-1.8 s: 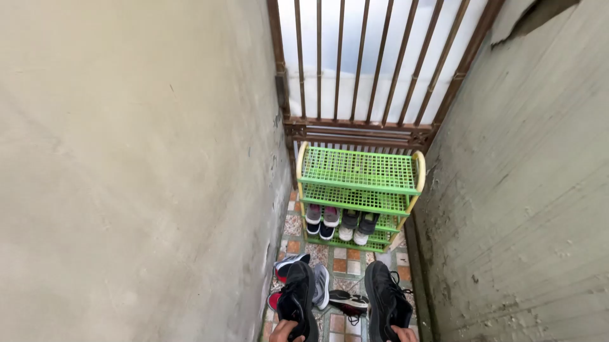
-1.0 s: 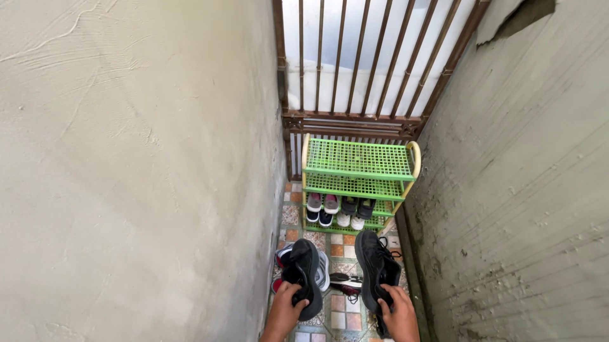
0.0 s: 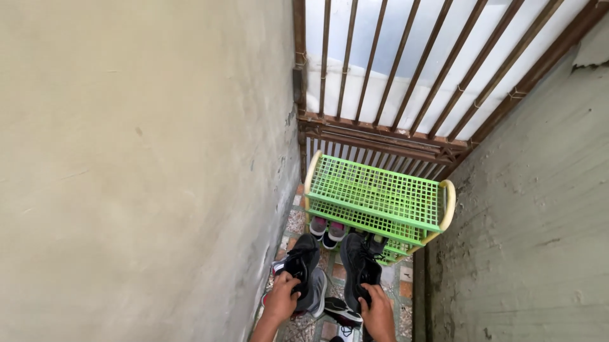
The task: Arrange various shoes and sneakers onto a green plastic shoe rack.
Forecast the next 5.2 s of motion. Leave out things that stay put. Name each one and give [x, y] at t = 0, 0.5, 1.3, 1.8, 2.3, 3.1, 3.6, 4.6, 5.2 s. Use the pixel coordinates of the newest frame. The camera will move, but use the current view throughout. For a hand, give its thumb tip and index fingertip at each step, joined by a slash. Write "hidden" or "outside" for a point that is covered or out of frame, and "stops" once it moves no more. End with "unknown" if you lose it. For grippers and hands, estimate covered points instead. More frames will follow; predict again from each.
black sneaker: [302, 269] [323, 243] [324, 213] [318, 214] [318, 208] [318, 208] [318, 208] [316, 212] [318, 214]
black sneaker: [361, 271] [376, 262] [376, 257] [382, 258] [364, 239] [337, 213] [339, 220] stops
left hand: [300, 297]/[300, 284] [318, 263]/[321, 257] [324, 229]/[326, 227] [318, 219]/[320, 217] [318, 234]/[316, 216] [304, 244]/[302, 230] [316, 232]/[314, 220] [317, 229]/[316, 211] [314, 240]/[308, 222]
right hand: [361, 299]/[363, 285] [378, 285]/[380, 272] [381, 282]/[382, 271] [386, 279]/[387, 269] [365, 260]/[366, 250] [332, 223]/[335, 215] [340, 227]/[346, 228] [340, 214]/[343, 219] [367, 247]/[369, 242]

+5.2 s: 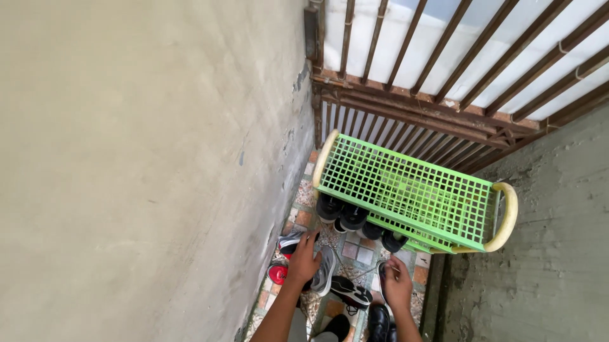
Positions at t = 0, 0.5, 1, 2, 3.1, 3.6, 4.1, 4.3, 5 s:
black leather boot: [378, 322] [378, 322] [378, 322] [378, 322] [378, 322] [378, 322] [378, 322] [374, 334] [361, 328]
left hand: [321, 253]/[316, 228] [286, 280]/[279, 254] [274, 330]/[269, 302] outside outside outside outside outside outside/[326, 340]
right hand: [387, 263]/[390, 255] [423, 301]/[428, 292] outside outside outside outside outside outside outside

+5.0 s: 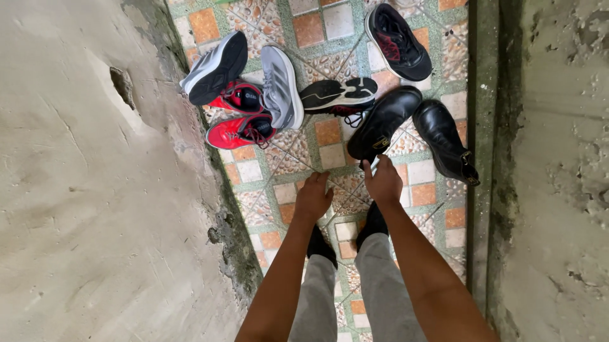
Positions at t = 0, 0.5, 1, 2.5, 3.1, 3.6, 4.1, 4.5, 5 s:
gray running shoe: [282, 87] [282, 87] [283, 88] [245, 261] outside hidden hidden hidden hidden
left hand: [332, 190]/[328, 173] [292, 177]/[286, 162] [265, 186]/[258, 174] [194, 327]/[169, 294] outside outside unknown
right hand: [363, 164]/[377, 157] [324, 154]/[324, 140] [293, 135]/[284, 119] outside outside unknown

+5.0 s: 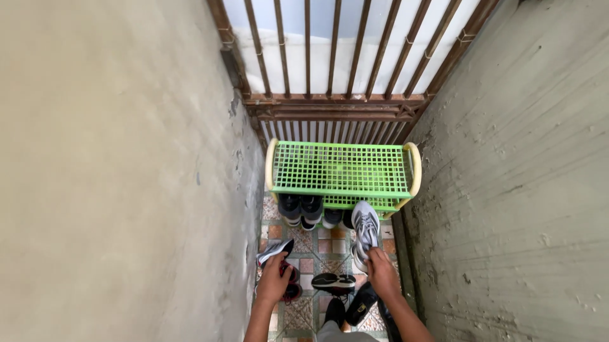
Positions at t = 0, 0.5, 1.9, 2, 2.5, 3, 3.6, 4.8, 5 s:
gray running shoe: [365, 233] [365, 215] stops
gray running shoe: [275, 251] [275, 251] [275, 251] [275, 251] [275, 251] [275, 251] [275, 251] [278, 284] [283, 289]
left hand: [291, 267]/[285, 253] [305, 244]/[299, 232] [298, 254]/[293, 243] [292, 263]/[287, 252] [262, 303]/[258, 292] [272, 308]/[266, 300] [272, 297]/[264, 290] [285, 300]/[278, 294] [287, 307]/[281, 300]
right hand: [367, 261]/[368, 255] [366, 221]/[367, 217] [357, 231]/[360, 216] [351, 238]/[352, 223] [315, 271]/[314, 258] [296, 282]/[294, 271] [295, 285]/[291, 278] [305, 296]/[304, 289] [311, 297]/[310, 288]

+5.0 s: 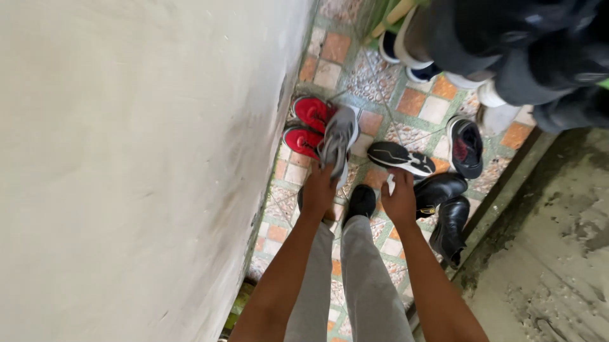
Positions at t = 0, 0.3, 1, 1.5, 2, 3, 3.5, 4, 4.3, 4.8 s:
gray running shoe: [338, 144] [360, 182] outside outside outside outside outside outside stops
left hand: [337, 179]/[331, 165] [343, 221]/[340, 204] outside outside outside outside outside outside outside outside/[414, 336]
right hand: [385, 183]/[389, 170] [414, 219]/[422, 204] outside outside outside outside outside outside outside outside

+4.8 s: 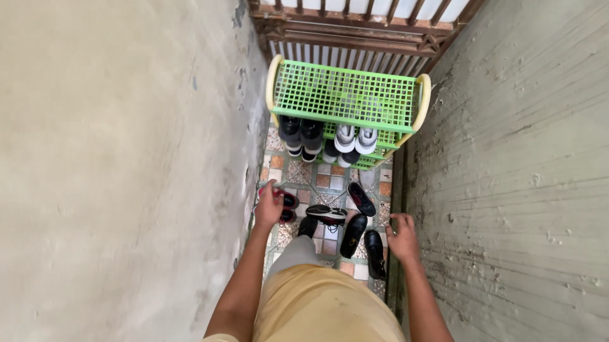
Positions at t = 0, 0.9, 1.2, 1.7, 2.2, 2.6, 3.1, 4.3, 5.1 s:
red sneaker: [285, 216] [285, 216] [285, 216] [285, 216] [285, 216] [285, 216] [272, 206] [266, 226] [263, 231]
red sneaker: [285, 199] [285, 199] [285, 199] [285, 199] [285, 199] [285, 199] [285, 199] [278, 196] [293, 222]
left hand: [281, 197]/[275, 180] [256, 258]/[248, 243] [241, 262]/[235, 247] [254, 241]/[251, 231] [269, 232]/[265, 225] [272, 233]/[270, 227] [273, 230]/[270, 220] [275, 238]/[266, 235] [270, 248]/[262, 241]
right hand: [387, 225]/[392, 215] [364, 261]/[367, 250] [321, 251]/[324, 239] [303, 229]/[301, 223] [297, 218]/[294, 211] [295, 216]/[295, 213] [285, 221]/[285, 222] [294, 211]/[296, 208] [301, 230]/[298, 226]

